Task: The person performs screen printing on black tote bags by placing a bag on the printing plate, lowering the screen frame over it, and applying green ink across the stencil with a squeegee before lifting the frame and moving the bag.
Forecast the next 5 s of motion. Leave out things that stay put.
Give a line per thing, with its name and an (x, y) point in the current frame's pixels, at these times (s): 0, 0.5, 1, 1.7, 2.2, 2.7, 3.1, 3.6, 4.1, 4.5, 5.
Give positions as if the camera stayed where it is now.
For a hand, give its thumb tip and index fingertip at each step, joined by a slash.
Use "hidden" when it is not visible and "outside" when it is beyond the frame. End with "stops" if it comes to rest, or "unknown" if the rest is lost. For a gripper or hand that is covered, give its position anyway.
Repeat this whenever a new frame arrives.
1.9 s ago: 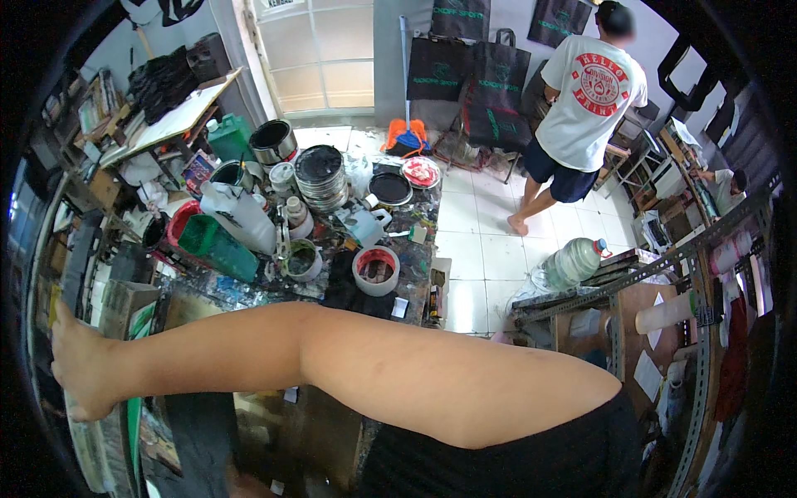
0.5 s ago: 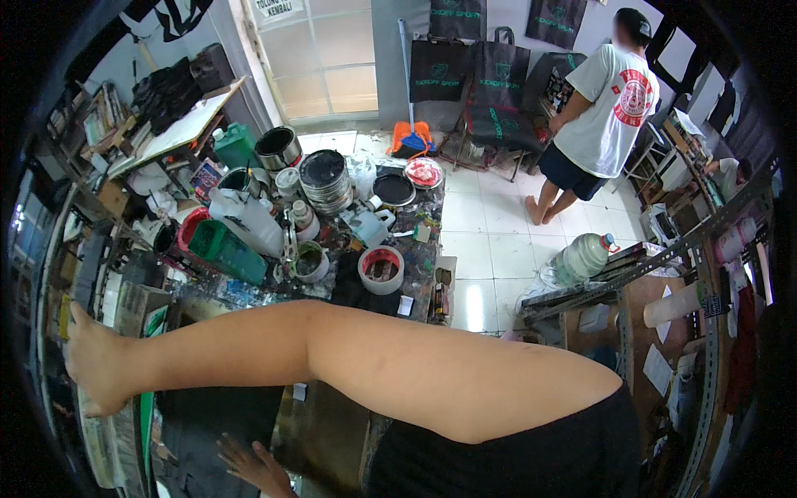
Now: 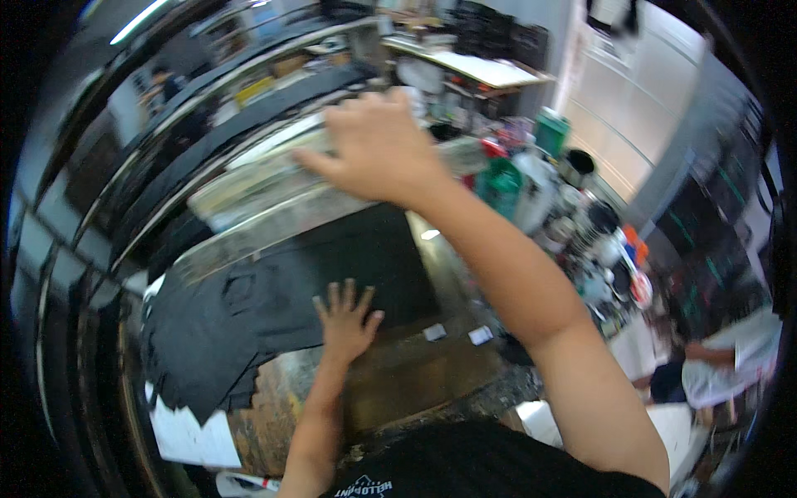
wooden screen printing frame with green stencil: (324, 205) (326, 208) (334, 216) (329, 195) (315, 198) (326, 210) (348, 260) (367, 267) (367, 270) (372, 276) (376, 283)
wooden squeegee: (280, 174) (288, 177) (297, 187) (287, 172) (292, 174) (296, 176) (353, 290) (369, 313) (363, 304) (361, 303) (336, 203)
black tote bag: (342, 274) (349, 281) (355, 287) (379, 276) (373, 281) (358, 292) hidden hidden hidden hidden hidden
right hand: (303, 155)/(342, 132) (315, 152)/(361, 128) (330, 166)/(369, 144) (300, 143)/(347, 131) (298, 136)/(346, 125) (337, 163)/(368, 135) (396, 281)/(393, 253) (412, 317)/(391, 290) (407, 307)/(394, 275) (399, 300)/(382, 277) (357, 206)/(346, 185)

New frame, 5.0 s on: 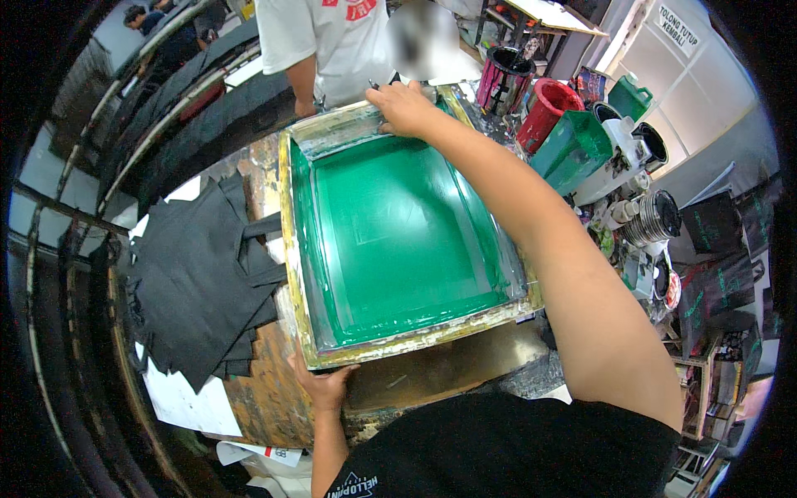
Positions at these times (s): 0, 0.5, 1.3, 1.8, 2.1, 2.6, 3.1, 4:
wooden screen printing frame with green stencil: (401, 230) (404, 230) (404, 230) (404, 230) (404, 230) (404, 230) (405, 228) (353, 179)
wooden squeegee: (355, 124) (355, 122) (361, 122) (365, 157) (382, 212) (414, 315) (415, 327) (312, 152)
left hand: (360, 363)/(299, 334) (335, 334)/(287, 289) (344, 134)/(314, 130) (353, 170)/(319, 164) (369, 227)/(333, 223) (397, 330)/(357, 327) (345, 356)/(308, 332) (320, 310)/(278, 300)
right hand: (382, 130)/(371, 104) (385, 115)/(374, 101) (399, 115)/(391, 107) (414, 143)/(403, 136) (438, 199)/(428, 188) (470, 297)/(463, 290) (455, 329)/(445, 308) (350, 109)/(439, 80)

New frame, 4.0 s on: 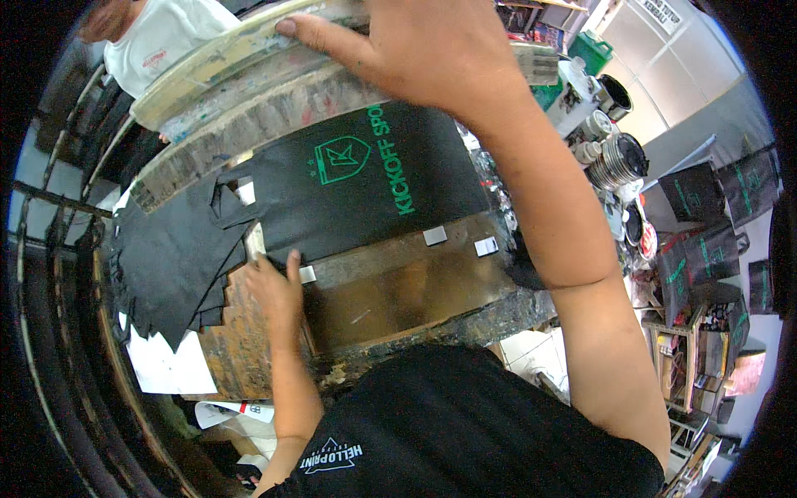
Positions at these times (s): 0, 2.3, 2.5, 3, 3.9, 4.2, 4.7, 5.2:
wooden screen printing frame with green stencil: (311, 106) hidden hidden (350, 54) (298, 68) (303, 58) (304, 97) (339, 164)
wooden squeegee: (268, 56) hidden hidden outside (241, 28) (223, 26) (260, 54) (356, 197)
black tote bag: (361, 174) (69, 208) stops
black tote bag: (168, 255) (189, 238) (187, 240) (177, 255) (362, 167) (367, 167) (356, 179) hidden
left hand: (289, 251)/(250, 244) (262, 237)/(230, 225) (264, 243)/(233, 235) (251, 255)/(235, 244) (454, 248)/(435, 195) (470, 254)/(445, 198) (310, 192)/(253, 168) (330, 279)/(267, 254)

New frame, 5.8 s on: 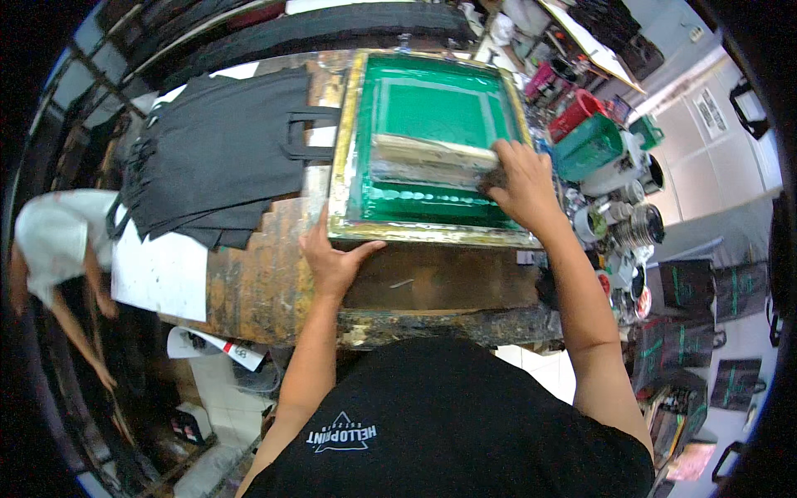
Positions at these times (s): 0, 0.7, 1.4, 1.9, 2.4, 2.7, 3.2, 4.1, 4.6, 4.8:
wooden screen printing frame with green stencil: (433, 143) (437, 150) (431, 153) (434, 151) (436, 157) (457, 147) stops
wooden squeegee: (442, 162) (427, 198) (425, 85) (424, 67) (427, 57) (428, 62) (444, 74) (440, 183) (440, 221) (440, 227)
left hand: (382, 245)/(329, 202) (373, 253)/(323, 213) (375, 264)/(321, 220) (373, 260)/(323, 216) (368, 263)/(324, 217) (386, 142)/(356, 95) (431, 73)/(400, 62) (422, 192)/(386, 179) (422, 231)/(386, 218) (418, 256)/(390, 211)
right hand: (496, 191)/(498, 153) (474, 218)/(478, 181) (460, 105)/(461, 74) (455, 82)/(454, 53) (462, 74)/(465, 47) (465, 76)/(463, 53) (474, 85)/(473, 66) (484, 201)/(486, 179) (488, 224)/(487, 218) (482, 238)/(480, 220)

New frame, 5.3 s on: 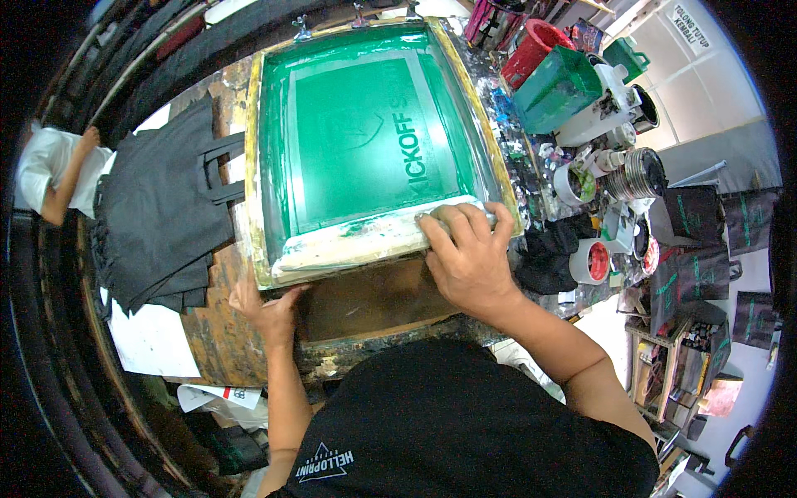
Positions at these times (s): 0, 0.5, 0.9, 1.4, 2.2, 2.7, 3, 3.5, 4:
wooden screen printing frame with green stencil: (374, 143) (350, 107) (291, 28) (269, 37) (333, 29) (307, 35) (310, 38) (294, 18) (290, 21)
wooden squeegee: (380, 242) (296, 51) outside outside outside outside outside outside outside
black tote bag: hidden (385, 201) (376, 144) (260, 189) (150, 246) stops
black tote bag: (159, 202) (159, 202) (159, 202) (159, 202) (159, 202) (159, 202) (152, 216) (191, 189) (306, 161)
left hand: (301, 286)/(253, 263) (228, 202)/(161, 190) (291, 233)/(259, 223) (129, 218)/(121, 208) (268, 258)/(262, 255) (238, 241)/(207, 220) (225, 239)/(201, 218) (256, 210)/(263, 177) (410, 252)/(392, 190)
right hand: (432, 251)/(424, 217) (335, 12)/(442, 4) outside outside outside outside outside outside outside

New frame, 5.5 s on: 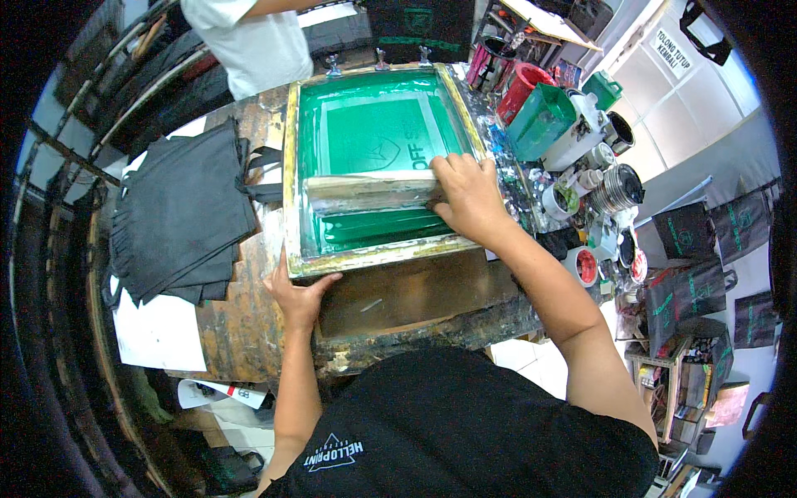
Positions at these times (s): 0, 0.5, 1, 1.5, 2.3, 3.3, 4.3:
wooden screen printing frame with green stencil: (386, 164) (385, 170) (385, 177) (389, 174) (389, 174) (389, 167) (366, 84)
wooden squeegee: (384, 193) (365, 190) (354, 86) (352, 86) (367, 130) (389, 250) (346, 37)
left hand: (335, 276)/(287, 243) (337, 288)/(285, 252) (337, 292)/(284, 255) (335, 117)/(310, 88) (359, 137)/(325, 133) (335, 283)/(293, 253) (306, 246)/(268, 235)
right hand: (440, 204)/(437, 170) (424, 194)/(415, 166) (391, 85)/(383, 64) (393, 80)/(385, 67) (409, 136)/(404, 114) (431, 257)/(429, 232) (386, 10)/(447, 26)

